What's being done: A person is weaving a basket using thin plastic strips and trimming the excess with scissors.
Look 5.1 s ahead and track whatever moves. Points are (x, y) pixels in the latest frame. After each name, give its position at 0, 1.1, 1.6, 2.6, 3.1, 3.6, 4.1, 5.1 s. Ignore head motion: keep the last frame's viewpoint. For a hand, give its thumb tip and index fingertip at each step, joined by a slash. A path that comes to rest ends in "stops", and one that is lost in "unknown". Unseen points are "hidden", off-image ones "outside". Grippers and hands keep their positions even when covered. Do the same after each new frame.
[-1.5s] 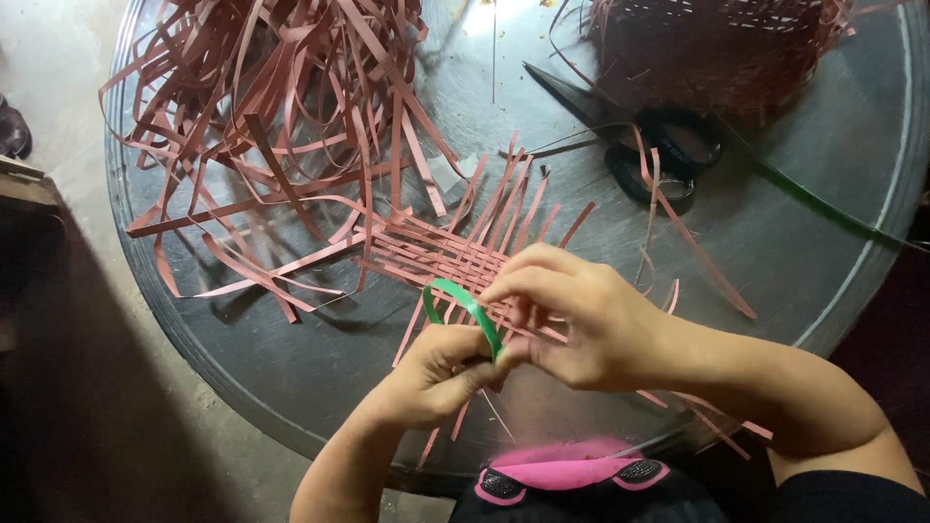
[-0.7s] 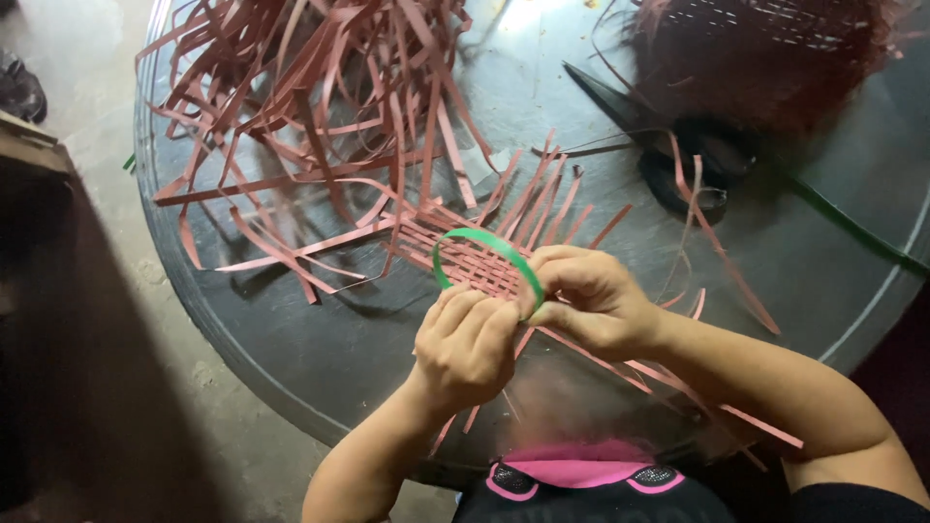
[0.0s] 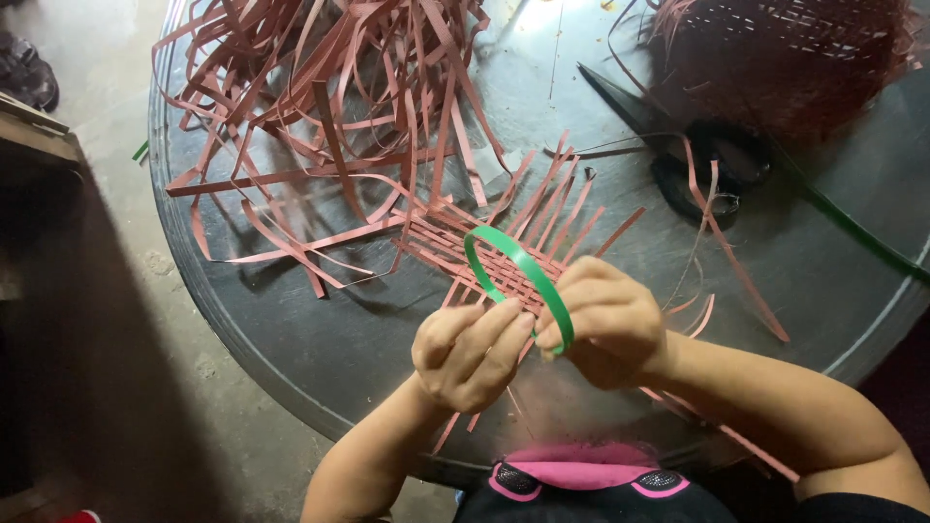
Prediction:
short green plastic strip: (511, 251) (510, 214) (478, 208) (525, 225) (732, 168) (766, 193) (707, 220) (673, 144)
flat woven pink basket base: (503, 272) (503, 272) (503, 272) (503, 272) (503, 272) (503, 272) (503, 272) (530, 287)
left hand: (521, 329)/(532, 321) (527, 316)/(528, 292) (485, 315)/(497, 307) (509, 313)/(524, 309) (488, 276)/(483, 247) (532, 305)/(519, 248) (504, 304)/(505, 291) (564, 338)/(570, 296)
right hand: (532, 345)/(540, 350) (539, 286)/(535, 287) (672, 306)/(671, 274) (564, 304)/(550, 310) (622, 253)/(619, 239) (613, 277)/(575, 269) (580, 301)/(541, 280) (618, 166)/(614, 145)

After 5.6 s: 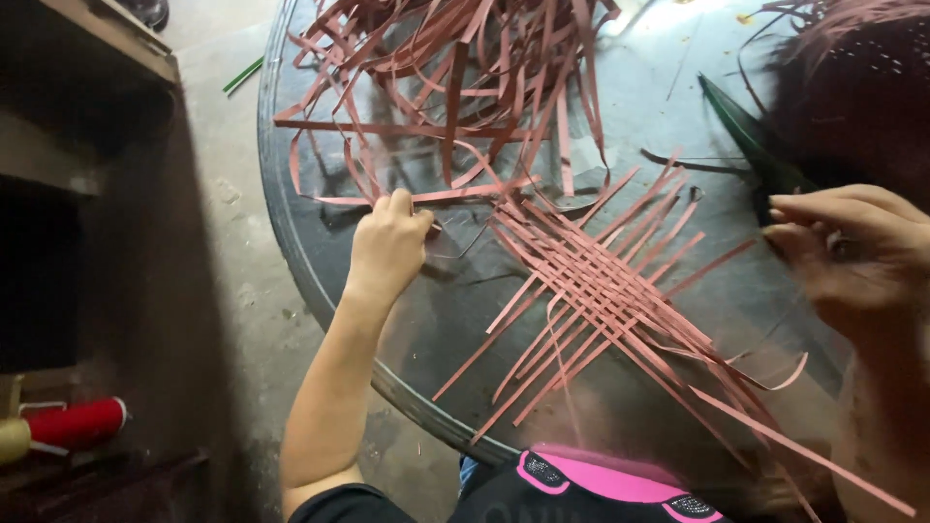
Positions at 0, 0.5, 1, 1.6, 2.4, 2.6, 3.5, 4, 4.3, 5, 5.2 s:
flat woven pink basket base: (593, 283) (593, 283) (593, 283) (593, 283) (593, 283) (593, 283) (639, 255) (652, 260) (638, 261) (657, 266) (657, 266)
long pink plastic strip: (472, 244) (496, 229) (501, 231) (507, 233) (507, 233) (507, 233) (507, 233) (507, 233) (468, 258) (409, 311) (469, 299)
pale pink plastic strip: (565, 157) (565, 157) (565, 157) (573, 111) (549, 65) (575, 76) (568, 161) stops
left hand: (410, 231)/(423, 226) (435, 227)/(453, 220) (559, 256)/(547, 210) (564, 161)/(561, 168) (549, 47)/(534, 61) (592, 50)/(578, 53) (527, 141)/(530, 140) (514, 140)/(589, 92) (470, 281)/(453, 271) (529, 342)/(537, 326) (556, 339)/(558, 331)
right hand: (770, 216)/(781, 200) (821, 180)/(834, 173) (758, 201)/(771, 198) (789, 190)/(806, 183) (793, 187)/(804, 181) (646, 264)/(661, 218) (655, 313)/(605, 249) (688, 309)/(619, 268) (663, 319)/(613, 300) (577, 308)/(552, 304) (588, 282)/(581, 290)

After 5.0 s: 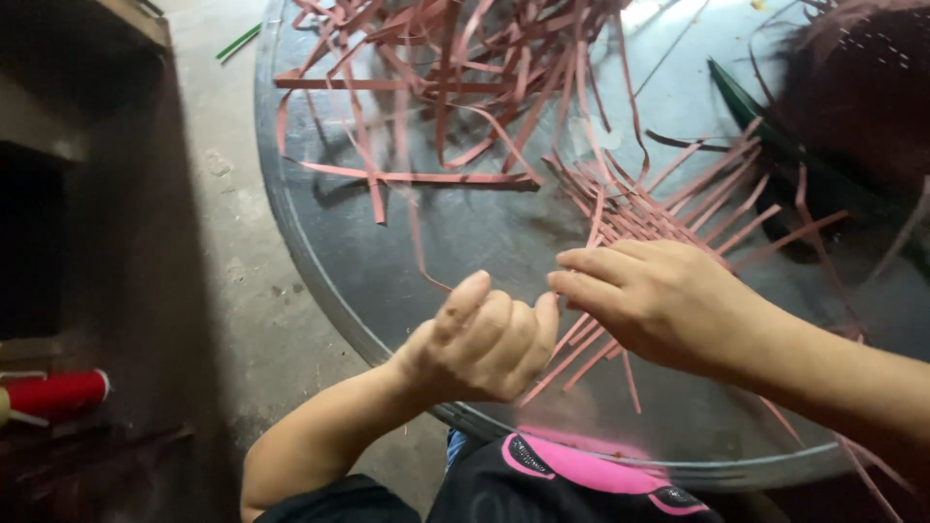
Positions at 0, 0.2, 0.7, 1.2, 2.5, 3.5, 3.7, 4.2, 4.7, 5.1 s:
black scissors: (785, 151) (785, 151) (785, 151) (785, 151) (785, 151) (799, 156) (798, 156) (794, 155) (768, 187) outside
long pink plastic strip: (433, 279) (505, 265) (834, 120) (804, 91) (752, 71) (722, 71) (725, 68) (746, 54) (723, 39) outside
left hand: (541, 322)/(549, 307) (573, 318)/(576, 311) (714, 213)/(717, 205) (641, 177)/(643, 147) (560, 155)/(542, 116) (554, 169)/(532, 126) (556, 170)/(535, 122) (565, 167)/(544, 117) (552, 165)/(529, 115) (577, 99)/(533, 45)
right hand: (588, 291)/(563, 285) (605, 263)/(597, 271) (731, 253)/(738, 219) (866, 250)/(871, 244) (811, 252)/(797, 215) (811, 232)/(818, 206) (795, 247)/(814, 205) (824, 222)/(836, 185) (813, 238)/(832, 204) (872, 327)/(896, 294)

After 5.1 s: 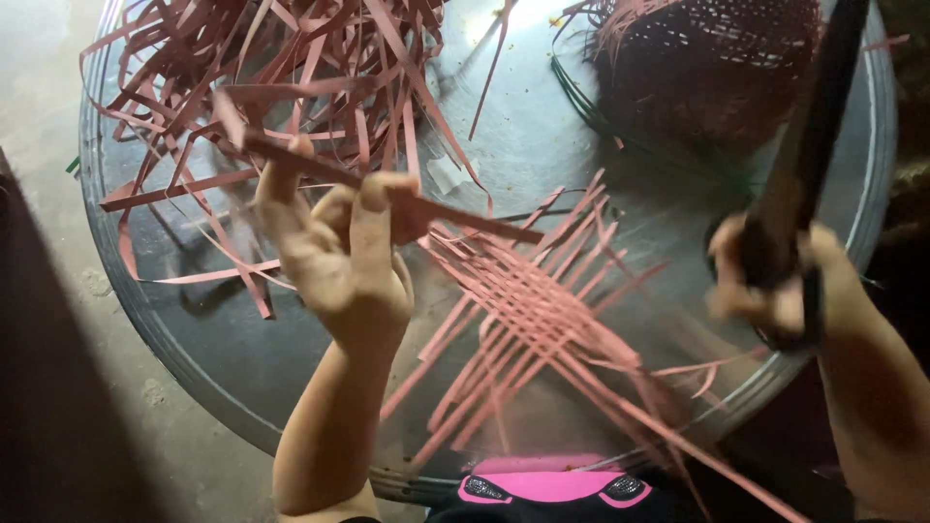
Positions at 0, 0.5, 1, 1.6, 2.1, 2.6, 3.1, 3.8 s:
black scissors: (788, 196) (606, 290) (590, 290) (588, 286) (587, 288) (589, 294) (587, 292) (595, 284)
left hand: (369, 182)/(302, 147) (363, 169)/(280, 116) (366, 181)/(269, 120) (393, 189)/(288, 130) (390, 191)/(285, 135) (401, 194)/(285, 133) (398, 195)/(282, 135) (407, 192)/(299, 138)
right hand: (714, 285)/(722, 250) (691, 401)/(652, 316) (673, 397)/(628, 316) (671, 394)/(626, 314) (669, 392)/(623, 315) (668, 389)/(651, 319) (620, 375)/(647, 324) (594, 335)/(654, 311)

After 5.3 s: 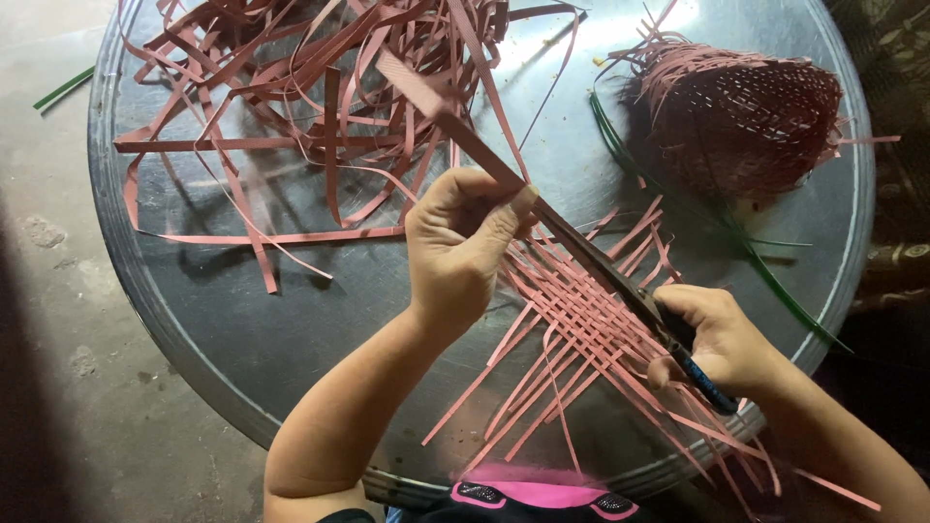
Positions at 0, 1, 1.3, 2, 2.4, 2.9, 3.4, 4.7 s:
black scissors: (639, 302) (643, 306) (646, 306) (637, 321) (637, 312) (635, 311) (642, 312) (648, 307)
long pink plastic strip: (477, 148) (459, 156) (463, 150) (428, 144) (443, 154) (445, 153) (452, 150) (463, 159)
left hand: (525, 201)/(511, 195) (515, 200)/(516, 188) (507, 196)/(511, 190) (457, 181)/(453, 181) (500, 201)/(484, 198) (505, 200)/(486, 191) (499, 194)/(491, 190) (532, 218)/(513, 208)
right hand: (645, 374)/(680, 342) (648, 377)/(687, 340) (648, 373)/(699, 340) (654, 409)/(697, 351) (645, 397)/(670, 339) (641, 396)/(670, 344) (638, 374)/(690, 348) (650, 370)/(698, 346)

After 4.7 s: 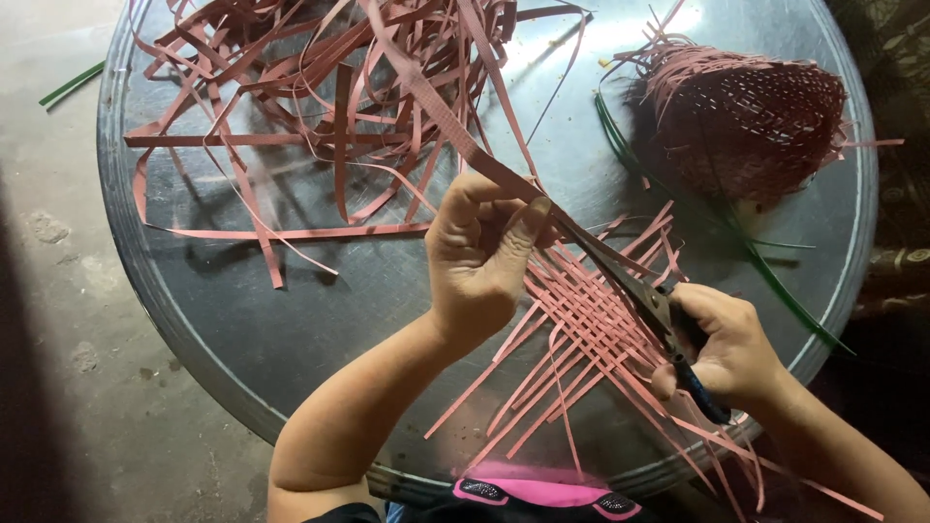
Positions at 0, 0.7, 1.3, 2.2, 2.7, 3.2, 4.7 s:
black scissors: (652, 305) (662, 308) (658, 306) (641, 309) (607, 279) (608, 274) (617, 272)
long pink plastic strip: (474, 154) (461, 142) (467, 145) (436, 142) (443, 139) (448, 136) (475, 128)
left hand: (542, 213)/(523, 202) (515, 219)/(506, 198) (546, 231)/(544, 211) (487, 213)/(472, 179) (504, 202)/(486, 168) (509, 197)/(491, 168) (515, 218)/(493, 161)
right hand: (655, 367)/(703, 344) (668, 391)/(710, 344) (663, 378)/(701, 341) (646, 396)/(693, 336) (616, 365)/(650, 307) (609, 363)/(645, 304) (614, 354)/(660, 301)

